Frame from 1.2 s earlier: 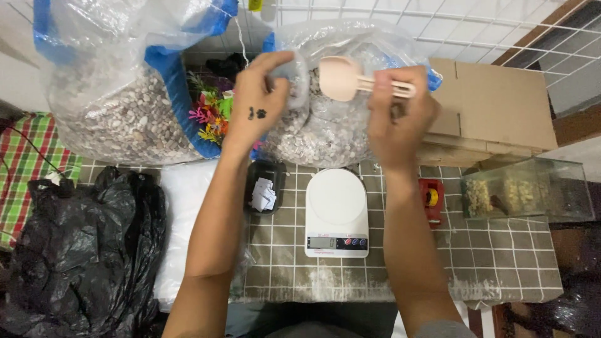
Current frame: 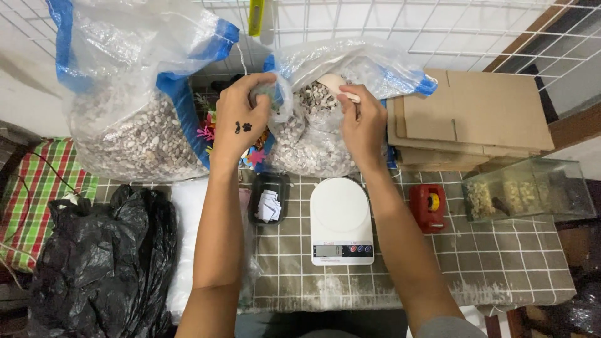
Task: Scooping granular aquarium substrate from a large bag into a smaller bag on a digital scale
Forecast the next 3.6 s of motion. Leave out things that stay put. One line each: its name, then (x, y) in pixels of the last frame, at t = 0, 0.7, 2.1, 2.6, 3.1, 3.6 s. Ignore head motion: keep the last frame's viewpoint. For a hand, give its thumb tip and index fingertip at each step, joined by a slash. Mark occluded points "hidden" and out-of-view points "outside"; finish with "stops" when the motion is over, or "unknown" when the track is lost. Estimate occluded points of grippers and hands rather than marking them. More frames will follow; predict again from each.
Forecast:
pale pink plastic scoop: (340, 88) (327, 93) (336, 98) (344, 98) (344, 93) (373, 74)
small clear plastic bag of substrate: (284, 113) (284, 112) (300, 123) (295, 111) (297, 110) (302, 107)
left hand: (257, 97)/(274, 78) (263, 101)/(279, 78) (297, 104)/(309, 73) (278, 93)/(293, 70) (281, 95)/(295, 70) (285, 95)/(298, 63)
right hand: (338, 92)/(339, 91) (346, 91)/(336, 87) (349, 98)/(340, 96) (362, 87)/(354, 93) (370, 88)/(357, 94) (417, 72)/(396, 78)

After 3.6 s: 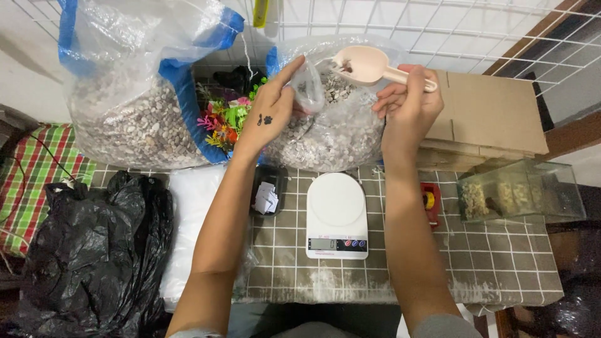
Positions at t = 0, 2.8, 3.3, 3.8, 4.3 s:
pale pink plastic scoop: (376, 68) (343, 116) stops
small clear plastic bag of substrate: (304, 99) (370, 214) (233, 258) (259, 226) (385, 190)
right hand: (418, 68)/(398, 73) (370, 218)/(365, 199) (240, 263)/(236, 249) (267, 236)/(247, 227) (392, 201)/(390, 190)

